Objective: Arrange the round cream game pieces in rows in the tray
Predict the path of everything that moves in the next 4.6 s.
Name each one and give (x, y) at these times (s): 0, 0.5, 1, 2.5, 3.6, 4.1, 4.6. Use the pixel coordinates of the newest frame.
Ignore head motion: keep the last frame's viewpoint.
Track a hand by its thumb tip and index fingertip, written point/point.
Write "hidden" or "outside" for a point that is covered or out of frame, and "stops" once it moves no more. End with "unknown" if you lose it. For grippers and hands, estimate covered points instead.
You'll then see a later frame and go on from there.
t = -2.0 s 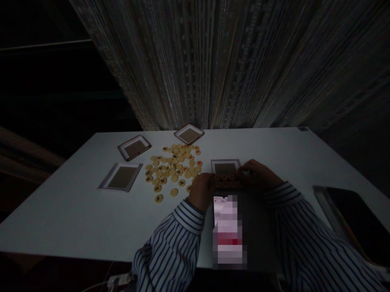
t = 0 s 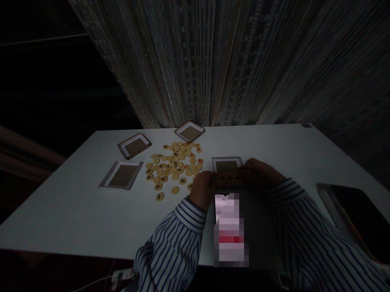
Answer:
left hand: (213, 180)/(217, 175) (213, 180)/(217, 176) (213, 180)/(217, 176) (217, 180)/(218, 175) (159, 163)/(161, 160) stops
right hand: (241, 174)/(237, 171) (242, 175)/(237, 172) (242, 176)/(237, 172) (247, 167)/(244, 167) (209, 172)/(207, 171) (181, 167)/(180, 163) (174, 167)/(175, 164)

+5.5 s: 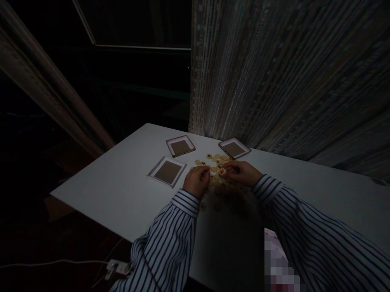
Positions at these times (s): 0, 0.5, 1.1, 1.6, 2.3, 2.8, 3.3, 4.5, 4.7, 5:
round cream game piece with red character: (222, 172) (221, 174) (220, 174) (218, 174) (226, 179) (242, 185) (255, 189) (278, 196) (281, 197) (290, 197)
left hand: (208, 173)/(210, 170) (219, 175)/(217, 171) (221, 176)/(218, 172) (218, 174)/(215, 170) (226, 180)/(223, 175) (243, 185)/(238, 180) (256, 191)/(251, 185) (278, 197)/(273, 191) (281, 197)/(277, 193) (289, 197)/(287, 193)
right hand: (223, 175)/(221, 171) (222, 179)/(219, 173) (224, 180)/(220, 173) (239, 177)/(232, 172) (276, 183)/(264, 177) (293, 190)/(279, 182) (310, 196)/(294, 187) (317, 204)/(303, 198) stops

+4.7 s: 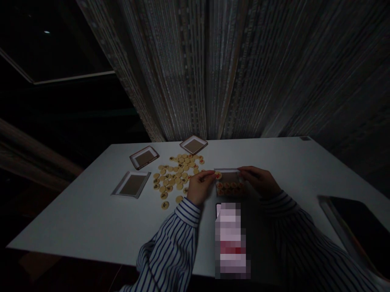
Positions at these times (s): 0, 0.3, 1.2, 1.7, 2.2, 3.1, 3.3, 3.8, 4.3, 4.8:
round cream game piece with red character: (218, 175) (224, 173) (230, 178) hidden hidden hidden hidden hidden hidden hidden
left hand: (216, 176)/(216, 173) (222, 174)/(222, 171) (229, 178)/(231, 176) (231, 179)/(232, 177) stops
right hand: (242, 173)/(237, 171) (244, 172)/(239, 171) (240, 177)/(236, 177) (237, 179)/(233, 178) (236, 181)/(232, 179) (236, 178)/(233, 176) (235, 178)/(232, 176) (237, 182)/(233, 174) (235, 185)/(231, 175) (235, 183)/(236, 177)

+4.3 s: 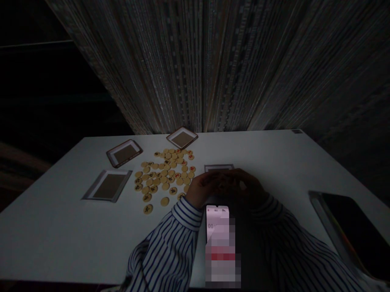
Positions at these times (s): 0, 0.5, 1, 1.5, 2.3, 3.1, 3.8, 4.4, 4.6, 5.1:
left hand: (223, 180)/(222, 173) (222, 181)/(222, 176) (220, 179)/(221, 176) (220, 179)/(220, 176) (219, 179)/(220, 178) (216, 178)/(217, 176) (208, 175)/(210, 173) stops
right hand: (227, 185)/(222, 175) (227, 183)/(228, 176) (227, 185)/(226, 175) (226, 186)/(222, 176) (227, 186)/(222, 177) (230, 180)/(225, 174) (232, 176)/(230, 173) stops

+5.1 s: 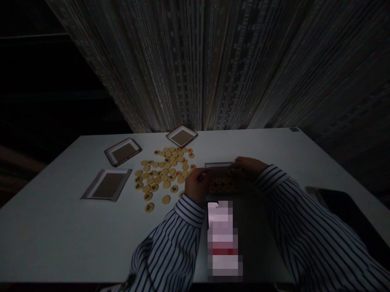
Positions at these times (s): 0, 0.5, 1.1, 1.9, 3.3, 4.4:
left hand: (208, 173)/(210, 171) (208, 173)/(210, 171) (208, 174)/(210, 172) (208, 174)/(211, 172) (207, 173)/(210, 171) (205, 183)/(207, 177)
right hand: (230, 173)/(228, 171) (232, 174)/(228, 173) (235, 181)/(235, 178) (232, 179)/(236, 178) (233, 174)/(231, 173) (239, 181)/(234, 173)

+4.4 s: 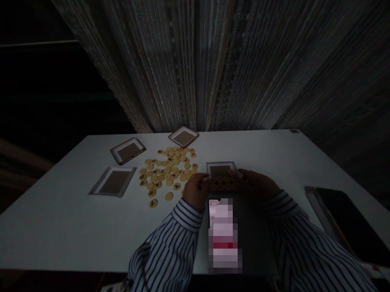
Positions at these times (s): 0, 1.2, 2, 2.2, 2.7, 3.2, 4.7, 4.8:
left hand: (206, 181)/(208, 175) (190, 192)/(195, 187) (182, 198)/(185, 194) (181, 198)/(185, 194) (176, 189)/(178, 183) (194, 166)/(191, 161) (198, 158)/(197, 156) (198, 157)/(199, 154)
right hand: (239, 180)/(235, 172) (244, 175)/(239, 172) (244, 176)/(240, 176) (244, 175)/(241, 175) (241, 171)/(238, 170) (225, 154)/(221, 152) (225, 152)/(221, 148) (225, 152)/(221, 148)

